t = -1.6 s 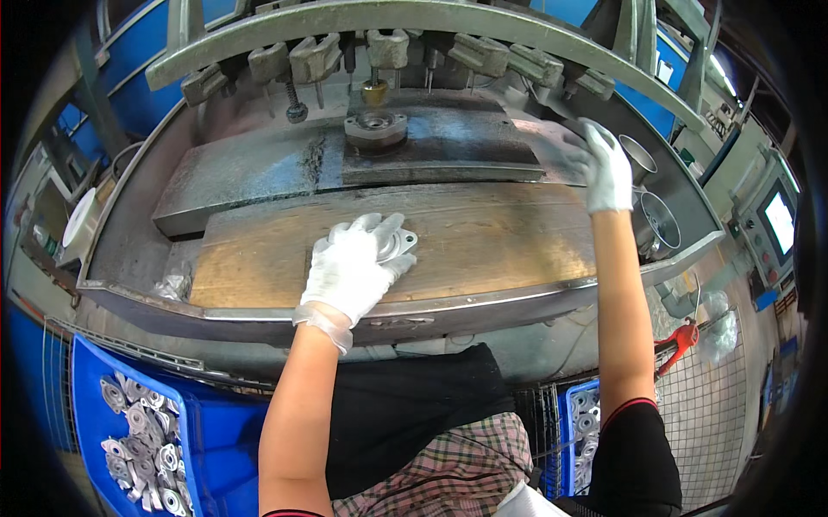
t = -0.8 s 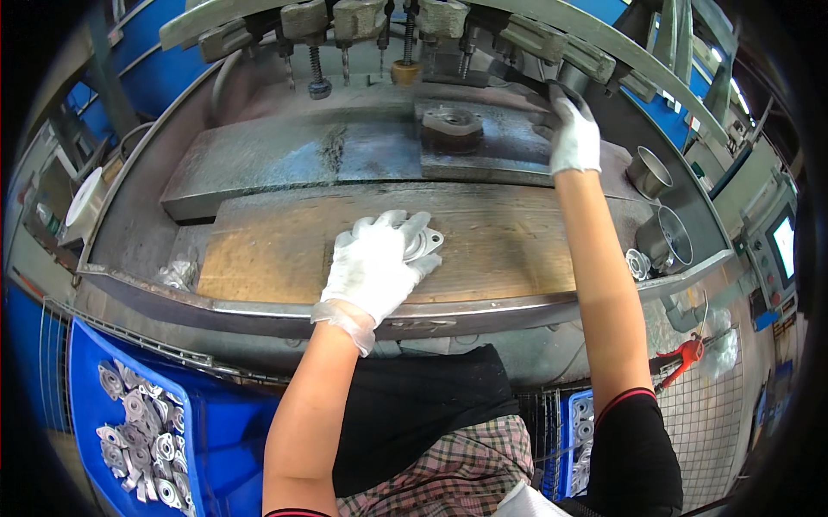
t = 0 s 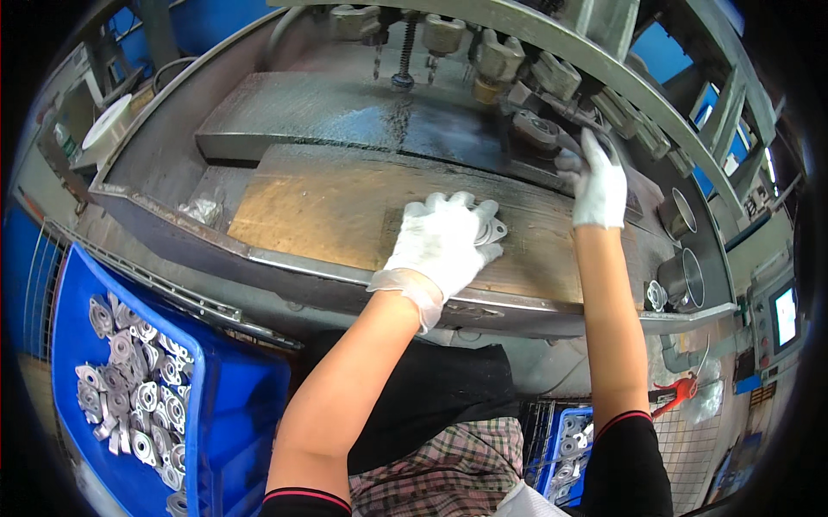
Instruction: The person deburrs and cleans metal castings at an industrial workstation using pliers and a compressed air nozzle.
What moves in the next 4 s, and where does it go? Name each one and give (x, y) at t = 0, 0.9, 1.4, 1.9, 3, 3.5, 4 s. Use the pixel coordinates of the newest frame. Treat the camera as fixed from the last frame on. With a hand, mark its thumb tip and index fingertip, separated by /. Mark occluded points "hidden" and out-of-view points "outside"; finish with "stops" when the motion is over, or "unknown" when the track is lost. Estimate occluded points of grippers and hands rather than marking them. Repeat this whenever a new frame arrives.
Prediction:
oval flanged metal casting: (484, 231) (496, 229) (487, 231) (475, 229) (509, 193) (501, 195) (510, 244)
black-handled brush: (550, 111) (464, 103) (457, 104) (666, 222) (695, 295) stops
left hand: (492, 247)/(485, 207) (497, 241)/(484, 213) (496, 245)/(485, 211) (485, 248)/(480, 203) (518, 223)/(520, 170) (504, 233)/(505, 182) (538, 262)/(519, 203)
right hand: (587, 132)/(583, 129) (474, 101)/(475, 109) (466, 105)/(469, 112) (692, 248)/(687, 237) (707, 329)/(713, 316) (707, 377)/(709, 366) (671, 395)/(672, 392)

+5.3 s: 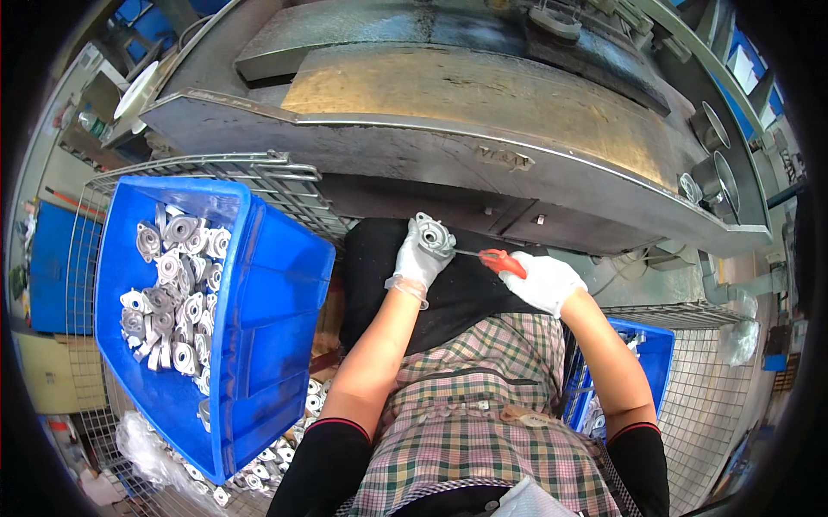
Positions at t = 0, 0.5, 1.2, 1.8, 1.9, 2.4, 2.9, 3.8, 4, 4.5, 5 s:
red compressed air gun: (502, 262) (494, 261) (500, 256) (499, 255) (492, 251) (472, 231) (479, 229) (476, 231) (471, 234) (479, 229) (478, 257)
left hand: (409, 219)/(434, 218) (410, 220)/(432, 217) (423, 231)/(441, 225) (438, 245)/(432, 224) (452, 253)/(444, 234) (449, 254)/(440, 236) (412, 222)/(441, 217) (409, 224)/(436, 219) (425, 238)/(432, 223) (410, 222)/(439, 219) (406, 223)/(427, 216)
right hand: (504, 275)/(514, 268) (500, 275)/(513, 270) (504, 270)/(516, 265) (503, 268)/(515, 263) (495, 264)/(507, 260) (476, 243)/(489, 241) (483, 241)/(495, 240) (480, 243)/(492, 242) (473, 247)/(486, 245) (482, 242)/(494, 241) (491, 269)/(503, 264)

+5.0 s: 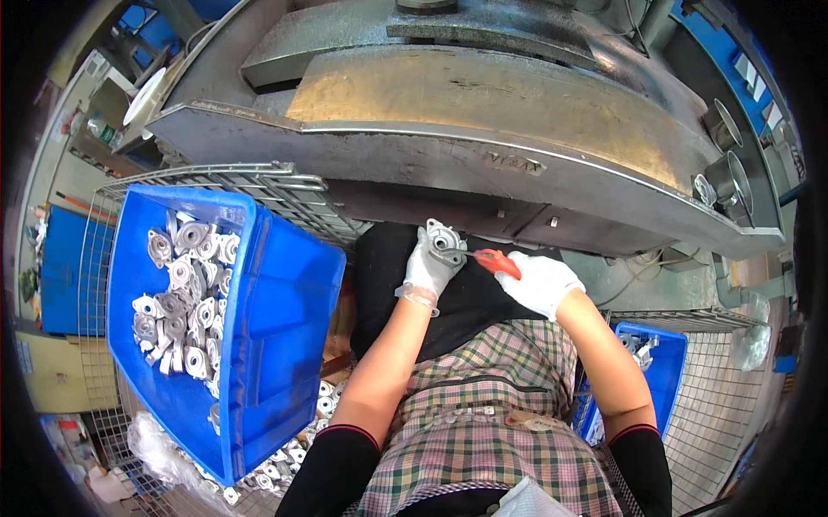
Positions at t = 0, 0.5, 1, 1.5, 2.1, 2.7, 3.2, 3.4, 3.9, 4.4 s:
oval flanged metal casting: (445, 242) (452, 240) (451, 241) (455, 247) (535, 258) (626, 339) hidden hidden hidden hidden
oval flanged metal casting: (426, 3) (426, 3) (426, 3) (426, 3) (426, 3) (426, 3) (426, 3) (426, 3) (426, 3) outside
red compressed air gun: (495, 262) (512, 273) (513, 272) (643, 261) (737, 317) stops
left hand: (425, 225)/(447, 219) (427, 225)/(455, 224) (425, 226)/(452, 222) (429, 229)/(466, 230) (516, 228)/(548, 236) (587, 281)/(577, 270) (565, 178)/(559, 154) (486, 181)/(484, 149) (202, 243)/(212, 224) (240, 277)/(236, 267)
right hand: (508, 275)/(521, 270) (516, 286)/(529, 283) (517, 287)/(529, 282) (630, 282)/(636, 259) (728, 319)/(739, 317) (633, 353)/(635, 342) (670, 319)/(672, 314) (646, 255)/(648, 242) (476, 19)/(476, 8) outside

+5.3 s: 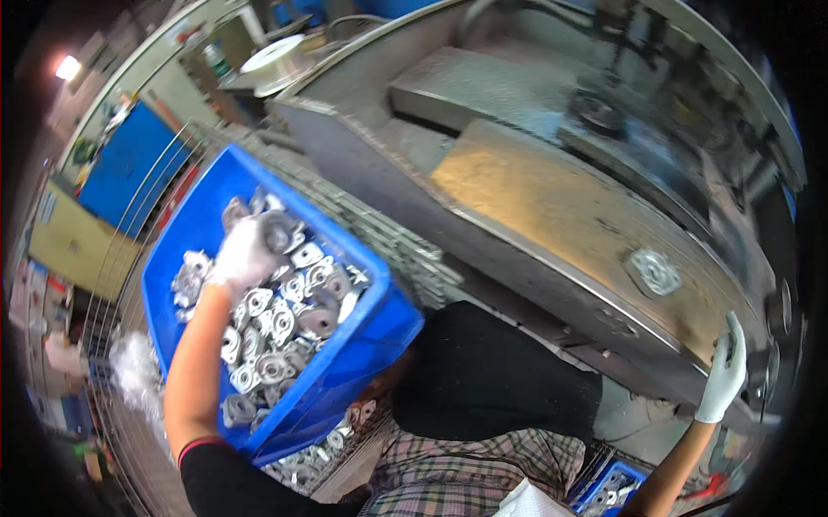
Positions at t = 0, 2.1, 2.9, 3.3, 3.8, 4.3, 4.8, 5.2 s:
oval flanged metal casting: (653, 271) (653, 271) (653, 271) (653, 271) (653, 272) (683, 303) (509, 336) (502, 323)
oval flanged metal casting: (273, 234) (582, 134) (595, 108) (602, 108) stops
red compressed air gun: (712, 486) (726, 301) (734, 330) (738, 333) (742, 336) (744, 340) (684, 383) (573, 368)
left hand: (277, 256)/(282, 224) (564, 143)/(555, 131) (572, 100)/(573, 95) (624, 154)/(612, 132) (622, 291)/(635, 228) (646, 304)/(649, 242) (490, 308)/(503, 310) (497, 297)/(494, 306)
right hand: (723, 341)/(731, 320) (694, 307)/(693, 291) (708, 338)/(701, 326) (711, 334)/(702, 323) (713, 332)/(703, 318) (718, 331)/(708, 316) (653, 390)/(649, 372) (557, 382)/(565, 379)

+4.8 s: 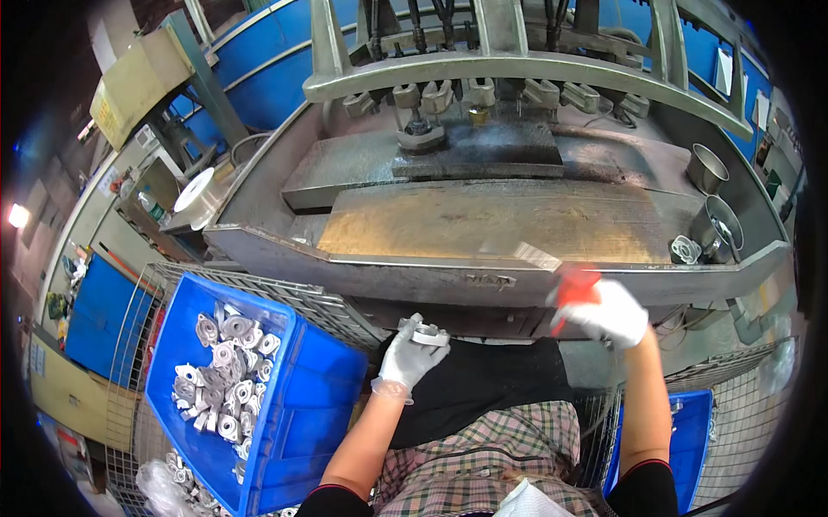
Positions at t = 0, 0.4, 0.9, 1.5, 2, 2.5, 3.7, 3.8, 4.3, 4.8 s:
red compressed air gun: (577, 288) (507, 339) (504, 357) (497, 359) (494, 357) (476, 335) (497, 353) (503, 354) (494, 354) (499, 380)
left hand: (408, 322)/(422, 320) (422, 315)/(423, 324) (428, 319)/(434, 319) (426, 321)/(433, 320) (423, 320)/(433, 320) (419, 323)/(430, 317) (412, 318)/(429, 316) (413, 317)/(433, 317) stops
right hand: (564, 314)/(559, 303) (504, 359)/(515, 354) (503, 376)/(512, 375) (496, 378)/(508, 377) (493, 376)/(505, 377) (475, 353)/(487, 355) (497, 373)/(509, 374) (504, 376)/(517, 374) (496, 372)/(510, 365) (499, 400)/(510, 395)

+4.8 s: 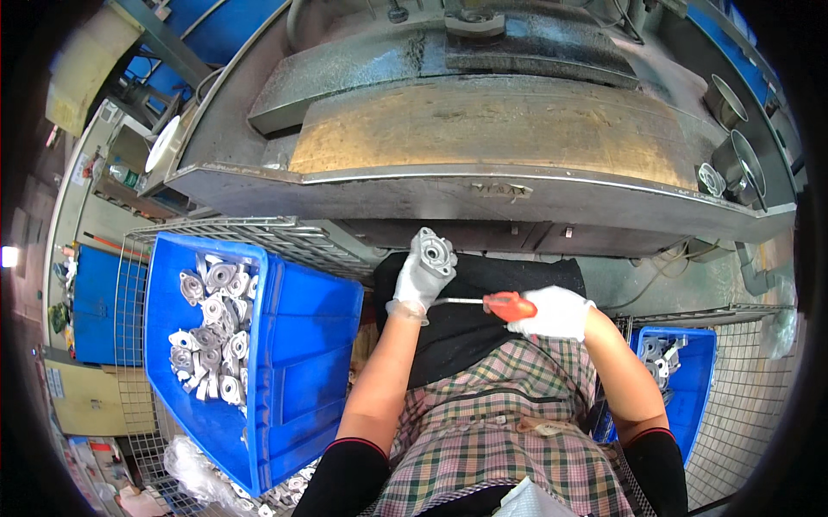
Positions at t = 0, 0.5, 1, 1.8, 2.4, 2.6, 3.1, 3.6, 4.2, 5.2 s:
oval flanged metal casting: (435, 253) (448, 260) (494, 200) (500, 74) (491, 129) (486, 129) (487, 128) (489, 127) (498, 130) (503, 129)
black-handled brush: (752, 181) (752, 181) (752, 181) (752, 181) (749, 174) (758, 180) (764, 172) (759, 185) (746, 143) outside
red compressed air gun: (510, 306) (650, 378) (653, 355) (763, 302) (757, 309) stops
left hand: (413, 239)/(433, 235) (432, 244)/(447, 240) (496, 230)/(509, 183) (517, 94)/(502, 47) (501, 144)/(497, 103) (498, 145)/(492, 103) (500, 142)/(494, 104) (502, 144)/(495, 104) (510, 141)/(498, 107) (516, 141)/(502, 104)
right hand: (512, 331)/(522, 322) (648, 413)/(620, 391) (638, 381)/(637, 365) (756, 296)/(761, 296) (746, 197)/(755, 183) (764, 184)/(765, 178) (772, 172)/(772, 172) (767, 201)/(767, 193) (767, 166)/(762, 155) (657, 14)/(650, 10)

